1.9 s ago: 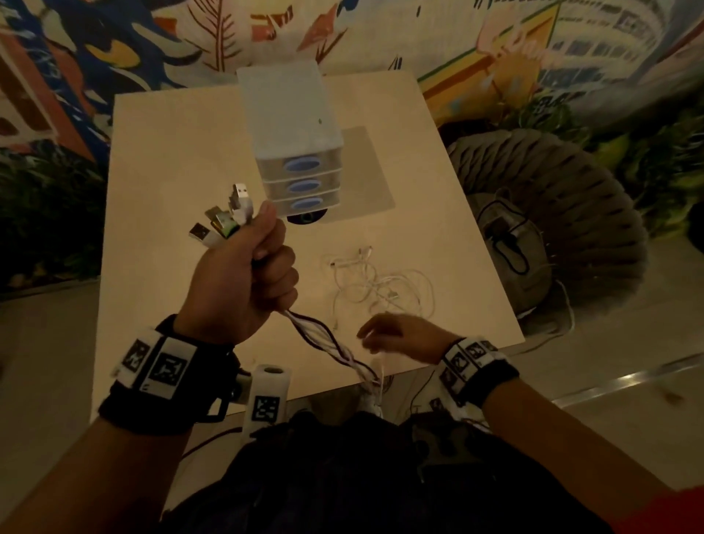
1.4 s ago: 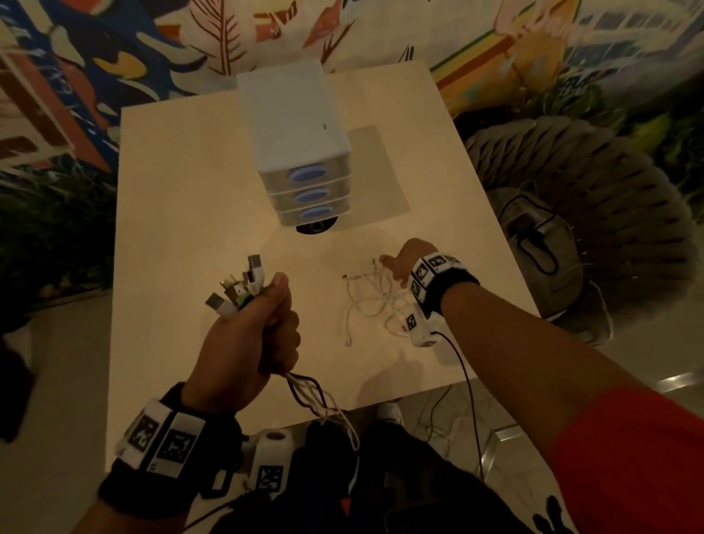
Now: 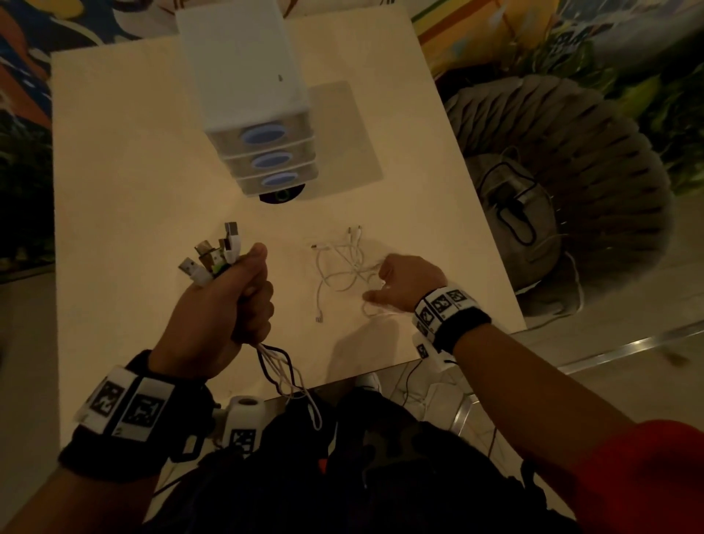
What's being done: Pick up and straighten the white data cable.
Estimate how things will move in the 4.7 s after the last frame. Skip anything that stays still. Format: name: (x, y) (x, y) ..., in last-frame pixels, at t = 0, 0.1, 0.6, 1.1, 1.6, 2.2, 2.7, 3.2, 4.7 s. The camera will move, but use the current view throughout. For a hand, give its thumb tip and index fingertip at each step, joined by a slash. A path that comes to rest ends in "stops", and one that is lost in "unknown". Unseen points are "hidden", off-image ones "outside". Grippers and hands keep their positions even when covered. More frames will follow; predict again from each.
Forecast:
bundle of black and white cables: (275, 363) (276, 367) (306, 375) (319, 371) (320, 385) (314, 385) (315, 360) (325, 361) (283, 363)
white data cable: (363, 275) (364, 276) (367, 276) (366, 278) (363, 275) (355, 271) (356, 238) (383, 202) (354, 255)
left hand: (259, 252)/(233, 287) (265, 258)/(238, 294) (335, 285)/(343, 295) (336, 286)/(345, 309) (355, 313)/(365, 321) (336, 330)/(346, 335) (323, 267)/(331, 260) (354, 291)/(358, 288) (304, 261)/(305, 296)
right hand: (364, 292)/(384, 278) (367, 294)/(382, 278) (364, 270)/(365, 265) (378, 246)/(383, 229) (372, 278)/(381, 289) (364, 269)/(375, 275) (368, 254)/(377, 252) (404, 222)/(409, 221) (379, 239)/(367, 221)

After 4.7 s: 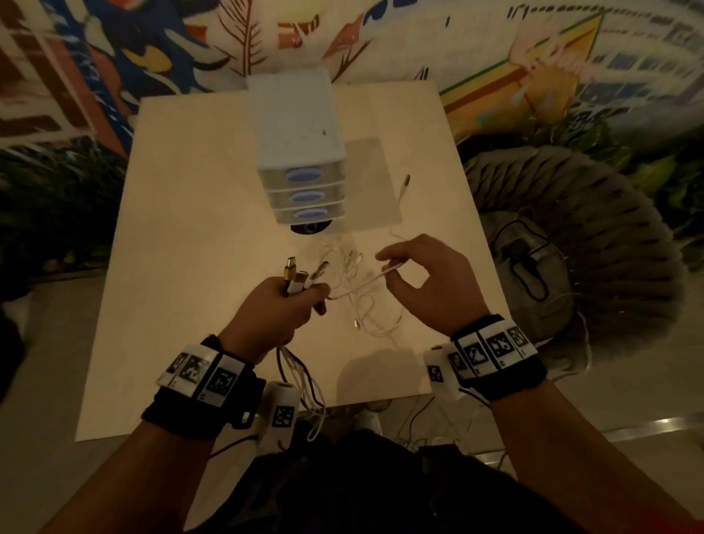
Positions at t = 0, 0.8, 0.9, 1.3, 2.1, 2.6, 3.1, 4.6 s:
bundle of black and white cables: (295, 369) (291, 334) (291, 335) (302, 335) (295, 317) (302, 341) (327, 329) (318, 375)
white data cable: (368, 280) (337, 289) (338, 288) (360, 280) (344, 334) (379, 347) hidden hidden
left hand: (325, 281)/(322, 311) (309, 194)/(313, 239) (307, 190)/(305, 240) (308, 190)/(305, 245) (292, 190)/(257, 201) (307, 230)/(257, 233) (372, 259)/(321, 281) (330, 306)/(326, 319)
right hand: (392, 270)/(383, 252) (354, 351)/(339, 353) (343, 345)/(350, 328) (347, 257)/(369, 288) (367, 373)/(383, 399) (402, 447)/(391, 394) (293, 346)/(295, 362) (241, 225)/(276, 255)

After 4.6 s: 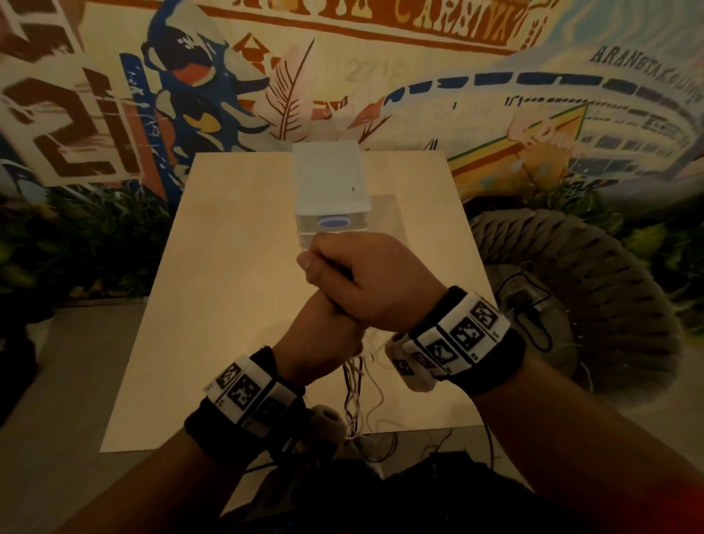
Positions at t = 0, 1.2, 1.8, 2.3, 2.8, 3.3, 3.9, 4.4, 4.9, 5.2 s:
bundle of black and white cables: (353, 377) (345, 338) (328, 337) (311, 345) (310, 376) (308, 375) (314, 380) (316, 381) (334, 367) (333, 361)
white data cable: (403, 334) (403, 334) (403, 334) (403, 334) (364, 294) (365, 280) (381, 280) (386, 270) (388, 238) (398, 253)
left hand: (360, 325)/(361, 331) (338, 246)/(333, 281) (300, 225)/(295, 257) (279, 242)/(279, 269) (308, 289)/(302, 311) (314, 298)/(307, 318) (314, 301)/(311, 320) (322, 303)/(318, 324) (345, 287)/(359, 294) (339, 284)/(350, 294)
right hand: (307, 252)/(328, 277) (329, 352)/(342, 368) (400, 419)/(418, 439) (389, 372)/(392, 378) (364, 292)/(381, 308) (368, 281)/(381, 304) (374, 315)/(384, 312) (388, 294)/(388, 294) (374, 304)/(367, 299) (385, 320)/(379, 323)

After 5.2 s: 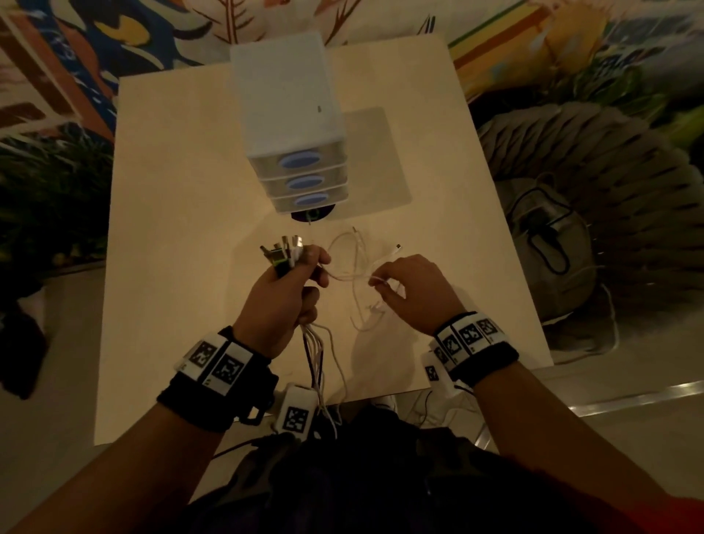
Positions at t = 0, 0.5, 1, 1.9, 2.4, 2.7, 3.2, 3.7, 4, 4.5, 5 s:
bundle of black and white cables: (315, 350) (301, 349) (314, 376) (314, 377) (316, 385) (319, 399) (308, 393) (304, 373) (308, 363) (301, 357) (293, 357)
white data cable: (354, 277) (365, 257) (373, 260) (366, 279) (383, 296) (372, 284) (371, 282) (344, 290) (348, 286) (363, 275) (367, 239)
thin white cable: (361, 308) (361, 308) (361, 308) (361, 308) hidden hidden hidden hidden hidden (337, 289) (332, 290)
left hand: (311, 251)/(327, 263) (283, 245)/(306, 240) (326, 293)/(342, 300) (347, 295)/(356, 300) (347, 308)/(352, 311) (357, 334)/(358, 341) (341, 333)/(356, 326) (319, 286)/(325, 275) (330, 281)/(334, 277) (314, 277)/(319, 296) (294, 272)/(295, 280)
right hand: (377, 283)/(372, 284) (395, 259)/(398, 284) (406, 245)/(400, 272) (392, 245)/(382, 265) (356, 264)/(347, 295) (335, 276)/(342, 296) (340, 283)/(340, 265) (345, 310)/(343, 259) (351, 295)/(355, 271) (373, 273)/(367, 273) (385, 238)/(379, 244)

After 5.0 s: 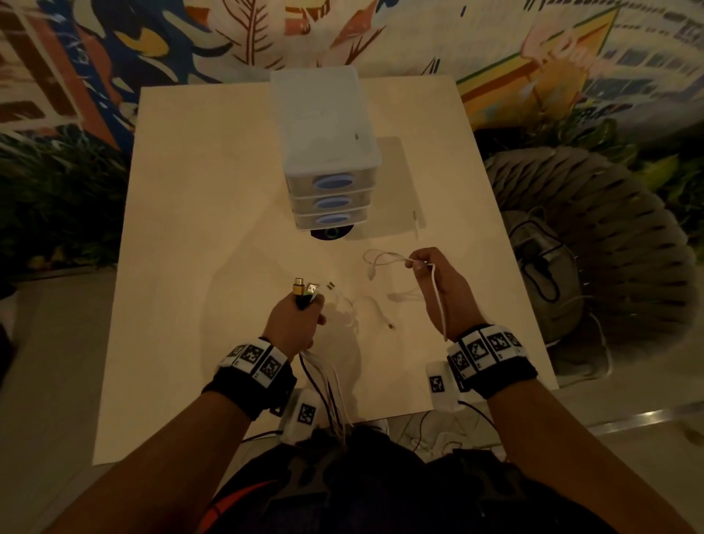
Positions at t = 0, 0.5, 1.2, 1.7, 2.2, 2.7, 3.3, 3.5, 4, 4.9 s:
bundle of black and white cables: (317, 374) (326, 371) (319, 364) (311, 361) (295, 358) (330, 367) (319, 369) (324, 368) (344, 407) (326, 368)
white data cable: (409, 261) (386, 280) (391, 314) (395, 329) (397, 326) (390, 279) (393, 246) (412, 245) (471, 315) (354, 297)
left hand: (321, 289)/(320, 297) (344, 282)/(345, 295) (312, 268)/(318, 271) (296, 263)/(300, 265) (276, 258)/(296, 267) (344, 262)/(355, 259) (321, 272)/(324, 279) (325, 263)/(331, 265) (392, 334)/(396, 331) (308, 253)/(337, 272)
right hand: (416, 261)/(409, 266) (396, 277)/(390, 282) (400, 307)/(390, 304) (435, 307)/(436, 307) (456, 289)/(455, 294) (387, 287)/(381, 286) (446, 253)/(439, 253) (470, 243)/(470, 253) (478, 245)/(467, 232) (361, 313)/(368, 343)

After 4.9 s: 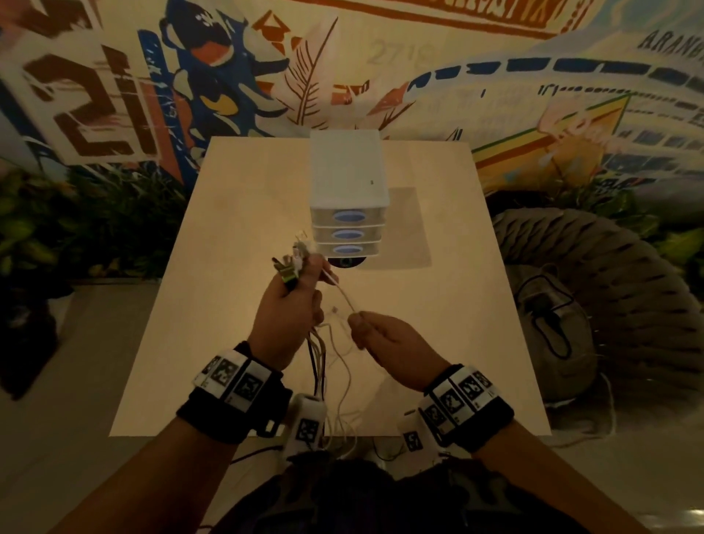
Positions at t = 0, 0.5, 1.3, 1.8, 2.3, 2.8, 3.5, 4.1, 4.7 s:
bundle of black and white cables: (316, 352) (304, 336) (330, 410) (300, 377) (308, 362) (337, 358) (338, 370) (344, 387) (328, 318)
white data cable: (347, 299) (354, 347) (405, 311) (387, 355) (394, 394) (354, 384) hidden hidden hidden
left hand: (314, 259)/(334, 275) (279, 230)/(292, 258) (395, 323)/(403, 316) (330, 275)/(332, 283) (316, 252)/(323, 277) (368, 275)/(369, 274) (358, 262)/(357, 292) unknown
right hand: (352, 315)/(356, 343) (408, 413)/(442, 447) (382, 347)/(390, 364) (439, 427)/(463, 453) (446, 493)/(458, 473) (347, 363)/(346, 292) (351, 319)/(352, 256) (295, 283)/(281, 282) (304, 317)/(309, 320)

